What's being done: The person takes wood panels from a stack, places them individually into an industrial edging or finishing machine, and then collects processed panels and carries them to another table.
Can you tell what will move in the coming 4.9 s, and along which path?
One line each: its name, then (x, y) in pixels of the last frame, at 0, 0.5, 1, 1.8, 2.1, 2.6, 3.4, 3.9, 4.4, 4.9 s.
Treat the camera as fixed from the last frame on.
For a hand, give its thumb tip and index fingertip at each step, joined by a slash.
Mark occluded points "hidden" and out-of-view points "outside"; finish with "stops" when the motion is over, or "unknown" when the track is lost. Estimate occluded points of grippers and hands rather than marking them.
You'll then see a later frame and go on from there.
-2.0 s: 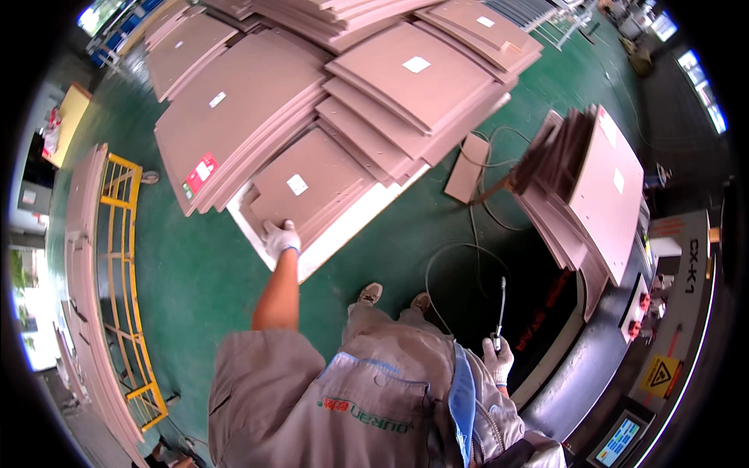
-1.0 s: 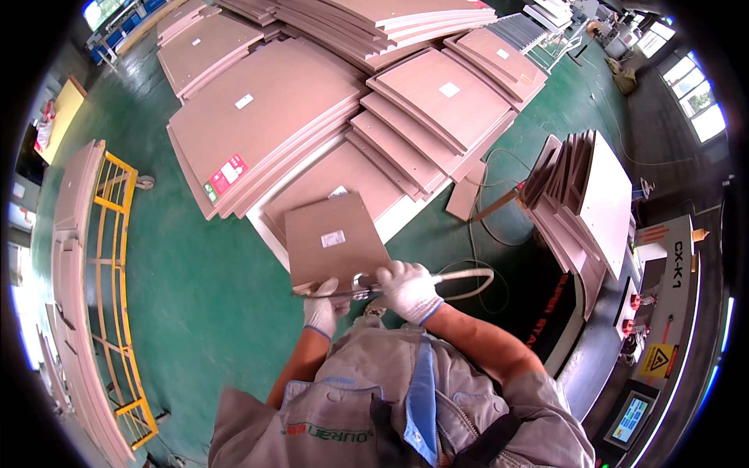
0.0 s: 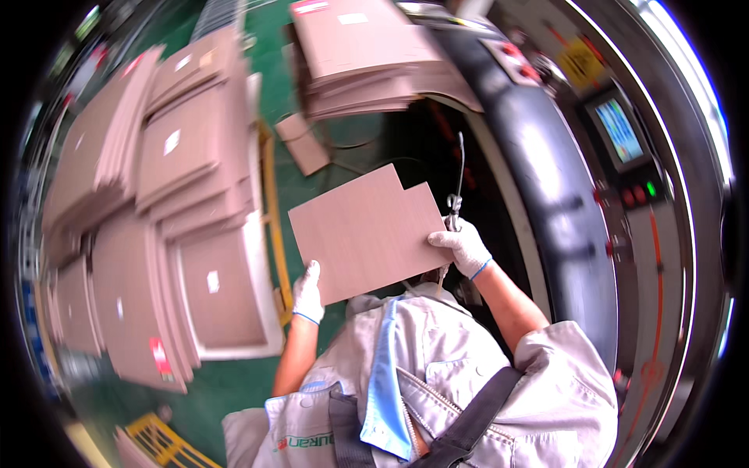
air blow gun with hose: (454, 207) (578, 314) (587, 305) (629, 342) (580, 290) (557, 213) (507, 156) (487, 144) (479, 153) (476, 154)
notched wood panel: (421, 236) (506, 198) (521, 210) (517, 214) (513, 186) (419, 135) hidden hidden hidden hidden
notched wood panel: (367, 234) (540, 250) (607, 285) (607, 277) (541, 242) (478, 164) (368, 96) (367, 100) (369, 97) (359, 66)
left hand: (316, 259)/(324, 261) (486, 197)/(484, 207) (496, 174)/(491, 187) (495, 199)/(494, 199) (508, 207)/(501, 213) (440, 174)/(440, 166) (388, 142)/(369, 135) (384, 150)/(372, 143) (395, 149)/(405, 158) (385, 101)/(388, 101)
right hand: (433, 239)/(433, 228) (564, 306)/(560, 304) (592, 318)/(603, 309) (612, 331)/(615, 327) (568, 289)/(566, 282) (549, 211)/(536, 207) (493, 161)/(492, 154) (483, 155)/(484, 146) (475, 166)/(473, 159) (472, 166)/(470, 163)

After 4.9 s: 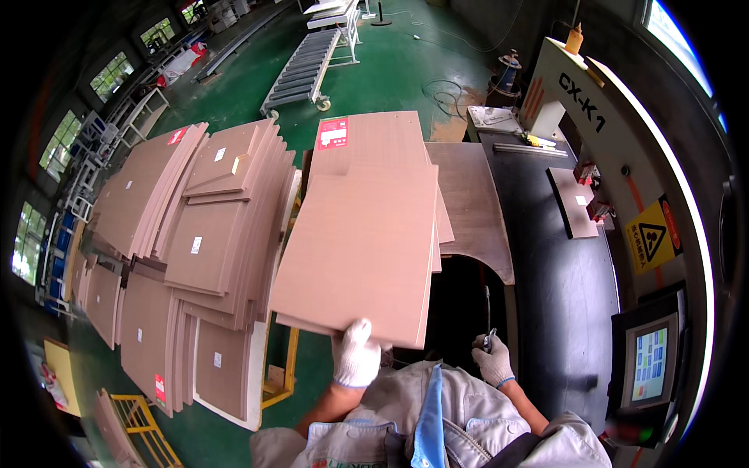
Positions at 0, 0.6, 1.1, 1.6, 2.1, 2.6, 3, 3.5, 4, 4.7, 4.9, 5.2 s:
air blow gun with hose: (488, 339) (479, 318) (363, 392) (285, 381) (279, 392) (289, 402) (260, 427) (184, 412) (239, 389) (245, 405) (270, 393) (308, 357)
notched wood panel: (358, 253) (363, 183) stops
rectangular wood panel with white label: (220, 362) (220, 362) (222, 365) (231, 376) (234, 380) (240, 389) (218, 401) (171, 391) (176, 388) (195, 397) (217, 390) (220, 371)
rectangular wood panel with white label: hidden hidden hidden hidden hidden hidden hidden hidden (222, 395) (237, 386) (242, 379) (242, 379)
left hand: (367, 317)/(371, 315) (338, 333)/(344, 334) (222, 379)/(213, 382) (244, 397)/(231, 401) (269, 436)/(268, 437) (267, 435)/(271, 438) (248, 434)/(248, 436) (199, 428)/(199, 419) (197, 428)/(192, 419) (251, 445)/(239, 436) (253, 430)/(250, 433) (239, 411)/(251, 412)
right hand: (477, 353)/(478, 346) (472, 332)/(468, 318) (375, 405)/(390, 394) (290, 391)/(301, 399) (280, 401)/(291, 406) (294, 415)/(303, 416) (264, 438)/(278, 442) (195, 422)/(202, 415) (245, 407)/(250, 403) (253, 419)/(261, 420) (277, 409)/(287, 408) (311, 378)/(327, 371)

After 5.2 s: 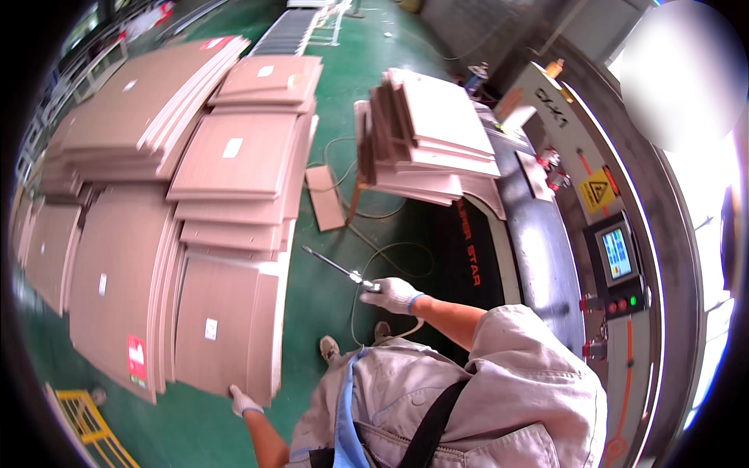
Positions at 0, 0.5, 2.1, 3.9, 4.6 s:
air blow gun with hose: (357, 278) (519, 277) (550, 260) hidden hidden
rectangular wood panel with white label: (215, 328) (214, 309) (208, 325) stops
notched wood panel with drilled holes: (535, 175) (535, 175) (520, 209) (438, 121) (449, 131)
wood panel with red sticker: hidden (409, 76) (409, 76) (399, 76) (342, 158)
left hand: (233, 384)/(243, 386) (273, 343)/(254, 343) (504, 242)/(489, 241) (398, 141)/(381, 145) (444, 149)/(420, 166)
right hand: (366, 298)/(375, 293) (509, 275)/(504, 286) (545, 269)/(555, 271) (456, 79)/(445, 86) (472, 94)/(463, 101)

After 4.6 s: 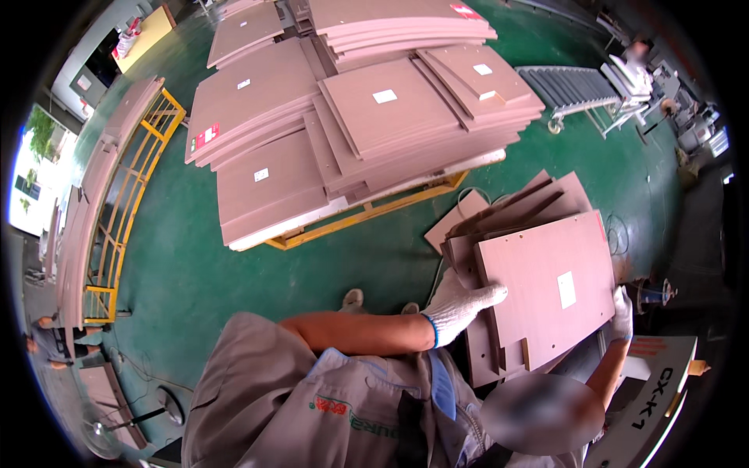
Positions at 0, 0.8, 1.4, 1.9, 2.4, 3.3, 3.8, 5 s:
notched wood panel with drilled holes: (548, 287) (240, 249) (257, 199) (251, 195) (256, 208) (259, 198) (259, 187) (251, 186)
wood panel with red sticker: (441, 190) (282, 204) (298, 162) (292, 161) (297, 171) (301, 165) stops
bundle of wood panels: (532, 205) (532, 205) (532, 205) (532, 205) (532, 205) (532, 205) (532, 205) (550, 266)
left hand: (502, 288)/(477, 274) (200, 251)/(206, 246) (224, 205)/(227, 207) (218, 199)/(224, 203) (220, 213)/(226, 215) (260, 178)/(268, 169) (259, 177)/(259, 158) (506, 238)/(483, 202)
right hand: (622, 290)/(611, 286) (305, 251)/(320, 238) (306, 203)/(341, 197) (290, 211)/(334, 197) (315, 210)/(334, 221) (248, 215)/(267, 224) (357, 262)/(350, 270) (542, 315)/(552, 330)

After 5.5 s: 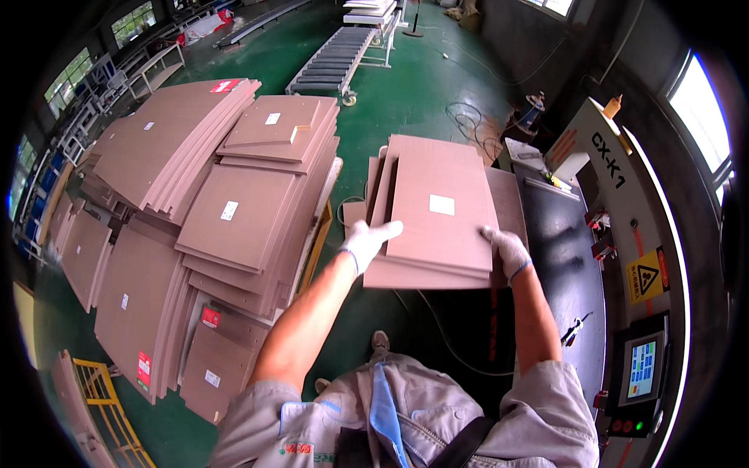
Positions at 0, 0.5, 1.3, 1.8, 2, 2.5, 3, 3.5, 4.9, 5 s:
bundle of wood panels: (438, 211) (300, 326) (218, 372) hidden hidden hidden hidden (208, 373) hidden hidden
bundle of drilled wood panels: hidden (413, 206) (413, 206) (443, 194) (437, 191) (430, 213) (423, 259) (377, 305) (192, 372) (192, 372)
small bundle of wood panels: hidden hidden hidden hidden hidden hidden (439, 197) (439, 197) (434, 226) (427, 224)
left hand: (404, 230)/(373, 233) (261, 378)/(243, 343) (200, 375)/(181, 365) (363, 260)/(350, 250) (394, 204)/(380, 219) (380, 232)/(376, 241) (375, 280)/(369, 286) (343, 330)/(313, 304) (278, 322)/(273, 298) (336, 289)/(325, 270)
right hand: (488, 234)/(485, 242) (365, 343)/(368, 313) (296, 389)/(307, 380) (496, 231)/(492, 243) (469, 214)/(470, 221) (455, 259)/(460, 254) (477, 270)/(471, 279) (438, 303)/(430, 302) (453, 285)/(466, 282) (470, 269)/(486, 268)

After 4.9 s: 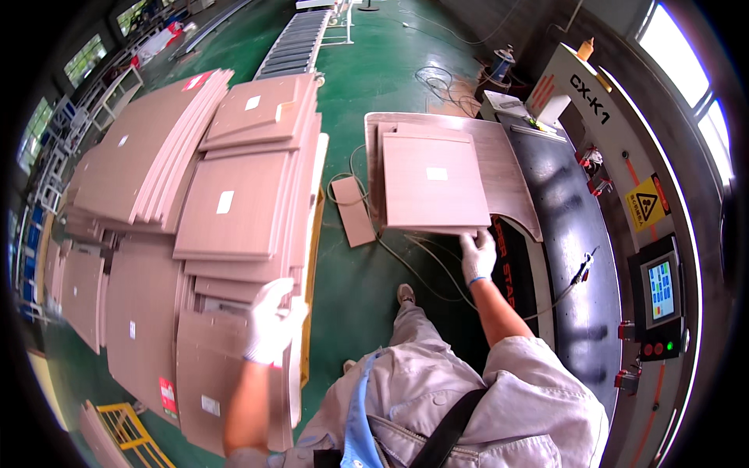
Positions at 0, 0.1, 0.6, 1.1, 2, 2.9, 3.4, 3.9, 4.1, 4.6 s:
small bundle of wood panels: (433, 179) (424, 179) (416, 172) (419, 247) (194, 442) (144, 376) (144, 376) hidden hidden hidden
square wood panel with white label: (231, 205) (231, 205) (231, 205) (231, 205) (231, 205) (259, 237) (208, 324) (206, 403) stops
square wood panel with white label: hidden hidden hidden hidden hidden (222, 209) (222, 209) (222, 209) (220, 216) (220, 268)
left hand: (299, 308)/(288, 284) (350, 261)/(334, 244) (375, 195)/(370, 202) (363, 264)/(367, 267) (158, 376)/(156, 366) (278, 284)/(269, 283) (235, 374)/(242, 362) (301, 317)/(295, 310) (261, 255)/(266, 264) (298, 302)/(284, 304)
right hand: (463, 234)/(475, 230) (476, 217)/(490, 213) (451, 185)/(456, 179) (454, 227)/(443, 233) (262, 414)/(269, 403) (314, 263)/(315, 262) (249, 281)/(242, 282) (232, 282)/(238, 277) (274, 221)/(272, 208) (282, 232)/(272, 239)

